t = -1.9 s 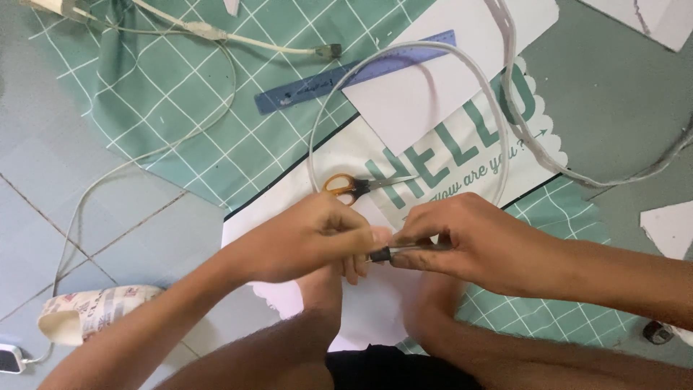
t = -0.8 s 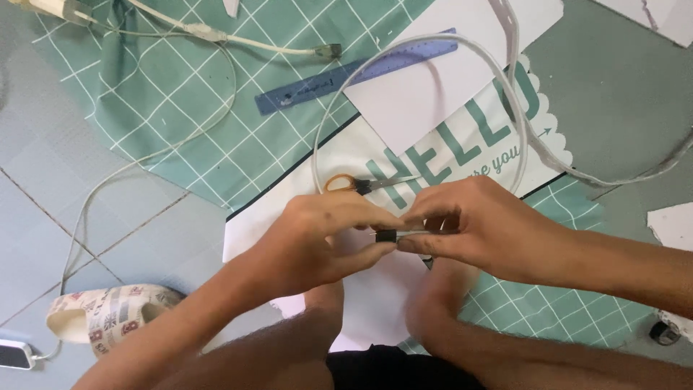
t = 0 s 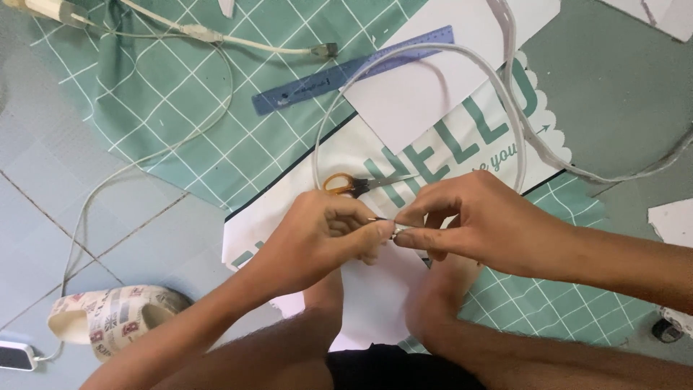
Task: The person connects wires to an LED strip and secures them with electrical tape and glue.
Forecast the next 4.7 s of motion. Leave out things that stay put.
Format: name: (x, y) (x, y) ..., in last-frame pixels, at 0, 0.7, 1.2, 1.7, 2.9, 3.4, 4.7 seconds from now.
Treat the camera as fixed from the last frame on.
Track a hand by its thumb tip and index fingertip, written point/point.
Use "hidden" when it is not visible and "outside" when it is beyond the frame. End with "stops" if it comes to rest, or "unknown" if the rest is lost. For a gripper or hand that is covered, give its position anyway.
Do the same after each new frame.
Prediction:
white LED strip with black taped end: (487, 66) (469, 95) (456, 98) (436, 114) (435, 121) stops
left hand: (386, 238)/(381, 246) (385, 243)/(391, 214) (377, 221)/(368, 203) (399, 225)/(388, 236) (400, 221)/(400, 202) (388, 214)/(391, 190) (384, 214)/(392, 193)
right hand: (407, 248)/(398, 242) (407, 228)/(403, 255) (412, 216)/(407, 198) (409, 211)/(404, 215) (406, 200)/(403, 201) (408, 203)/(401, 203) (408, 204)/(400, 212)

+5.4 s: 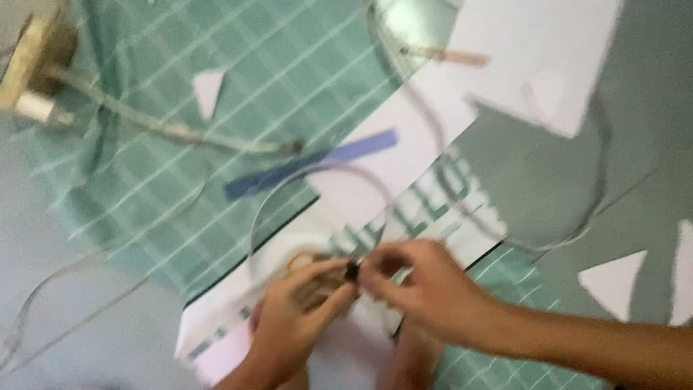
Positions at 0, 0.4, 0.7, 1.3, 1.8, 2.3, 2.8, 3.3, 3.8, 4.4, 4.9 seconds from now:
white LED strip with black taped end: (388, 200) (408, 210) (408, 196) (385, 216) (388, 219) (387, 217) (390, 217) (387, 221) (383, 224) (399, 234) (392, 246)
left hand: (353, 297)/(355, 265) (375, 297)/(375, 266) (379, 298)/(377, 263) (358, 315)/(367, 287) (353, 305)/(367, 296) (357, 308)/(367, 284) (366, 305)/(365, 269) (363, 312)/(369, 271) (362, 320)/(375, 298) (355, 296)/(359, 270) (360, 292)/(372, 284)
right hand: (364, 282)/(361, 289) (386, 287)/(385, 299) (405, 275)/(404, 276) (381, 288)/(376, 290) (379, 301)/(375, 301) (381, 304)/(376, 292) (384, 287)/(378, 292) (385, 293)/(381, 293) (406, 358)/(385, 323) (385, 294)/(378, 266) (374, 297)/(372, 278)

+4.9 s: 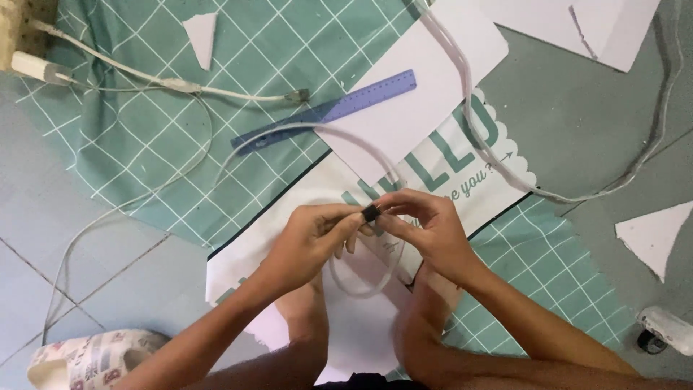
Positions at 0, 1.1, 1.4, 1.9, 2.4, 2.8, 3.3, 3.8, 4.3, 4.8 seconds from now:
white LED strip with black taped end: (394, 173) (393, 186) (414, 194) (401, 223) (397, 204) (364, 187) (380, 184) stops
white 502 super glue bottle: (669, 328) (669, 328) (669, 328) (669, 328) (619, 289) (566, 249) (477, 180) (365, 241) (361, 245) (375, 217)
red glue bottle cap: outside outside outside outside (647, 301) (576, 243) (469, 158) (318, 243) (316, 252) (227, 186)
left hand: (358, 218)/(371, 211) (365, 214)/(361, 203) (350, 223)/(348, 214) (312, 200)/(302, 195) (312, 187)/(314, 178) (276, 180)/(270, 162) (251, 197)/(244, 166) (308, 254)/(298, 232) (301, 252)/(302, 254) (214, 185)/(220, 202)
right hand: (373, 224)/(372, 205) (370, 214)/(371, 208) (379, 219)/(373, 213) (592, 249)/(594, 239) (430, 279)/(422, 280) (406, 270)/(410, 257) (458, 209)/(475, 167) (373, 268)/(350, 220) (368, 269)/(344, 225) (377, 246)/(363, 201)

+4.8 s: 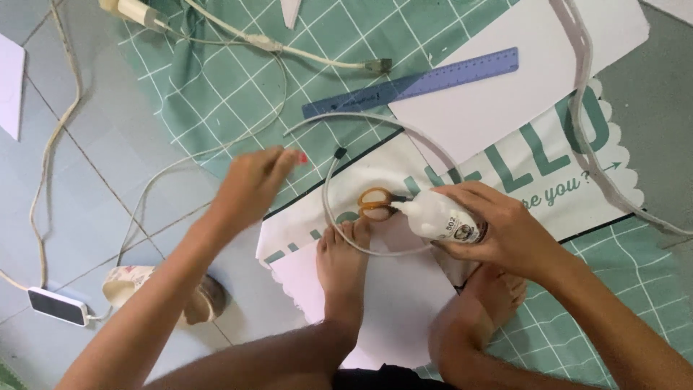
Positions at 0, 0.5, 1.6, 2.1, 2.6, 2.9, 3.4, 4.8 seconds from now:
white LED strip with black taped end: (459, 179) (459, 179) (453, 166) (453, 160) (439, 158) (438, 158) (438, 158) (438, 169)
white 502 super glue bottle: (442, 218) (443, 216) (449, 199) (452, 188) (446, 187) (451, 189) (448, 193) (469, 212)
red glue bottle cap: (301, 158) (283, 143) stops
left hand: (291, 154)/(295, 170) (281, 151)/(275, 145) (364, 184)/(365, 180) (371, 198)/(381, 188) (372, 197)/(380, 187) (373, 197)/(381, 186) (373, 198)/(381, 188) (377, 201)/(386, 192)
right hand: (441, 245)/(435, 194) (442, 239)/(443, 189) (446, 229)/(455, 171) (468, 249)/(468, 165) (465, 254)/(466, 166) (468, 258)/(476, 167) (466, 258)/(476, 174) (494, 291)/(500, 182)

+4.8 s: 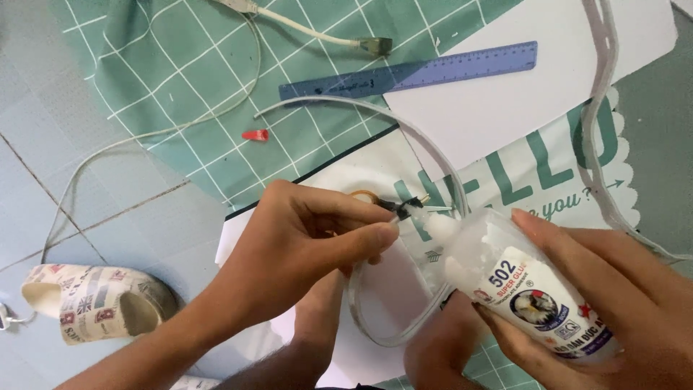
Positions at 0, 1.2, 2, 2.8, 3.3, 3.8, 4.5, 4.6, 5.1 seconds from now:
white LED strip with black taped end: (461, 195) (472, 208) (474, 194) stops
white 502 super glue bottle: (522, 285) (562, 239) (603, 200) (574, 205) (491, 230) (476, 248) (451, 265) (456, 263) outside
red glue bottle cap: (256, 135) (256, 135) (256, 135) (261, 129) (335, 171) (415, 236) (406, 258) (423, 254) outside
left hand: (388, 242)/(398, 225) (356, 193)/(351, 160) (337, 175)/(330, 149) (256, 149)/(263, 119) (320, 187)/(327, 167) (388, 251)/(405, 224) (392, 266)/(403, 259) (388, 273)/(400, 241) (264, 149)/(262, 118)
right hand: (502, 338)/(530, 216) (536, 280)/(589, 200) (561, 226)/(642, 190) (539, 227)/(609, 192) (478, 266)/(506, 199) (469, 284)/(477, 214) (450, 292)/(449, 233) (464, 287)/(474, 232) outside

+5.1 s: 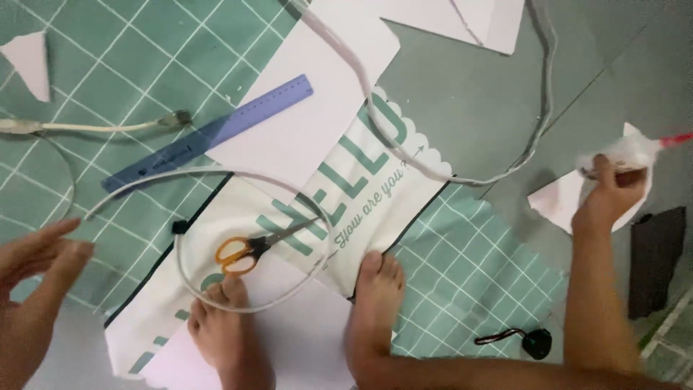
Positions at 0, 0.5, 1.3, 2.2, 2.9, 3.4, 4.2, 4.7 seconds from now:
white LED strip with black taped end: (328, 230) (328, 230) (277, 205) (260, 206) (236, 198) (248, 203) (282, 199) (279, 198)
white 502 super glue bottle: (622, 157) (555, 198) hidden hidden hidden hidden hidden hidden
orange-handled scissors: (258, 246) (258, 246) (239, 245) (271, 238) (263, 240) (308, 190) (320, 198) (316, 203)
left hand: (79, 254)/(66, 227) (112, 273)/(107, 263) (179, 249)/(168, 242) (149, 256)/(149, 254) (107, 251)/(105, 249) (131, 253)/(136, 236) (207, 274)/(207, 250) (209, 280)/(209, 260)
right hand: (598, 160)/(622, 151) (387, 259)/(393, 255) (243, 268)/(226, 243) (252, 243)/(258, 237) (258, 240)/(239, 224) (295, 196)/(292, 182) (343, 175)/(337, 172) (342, 182)/(337, 174)

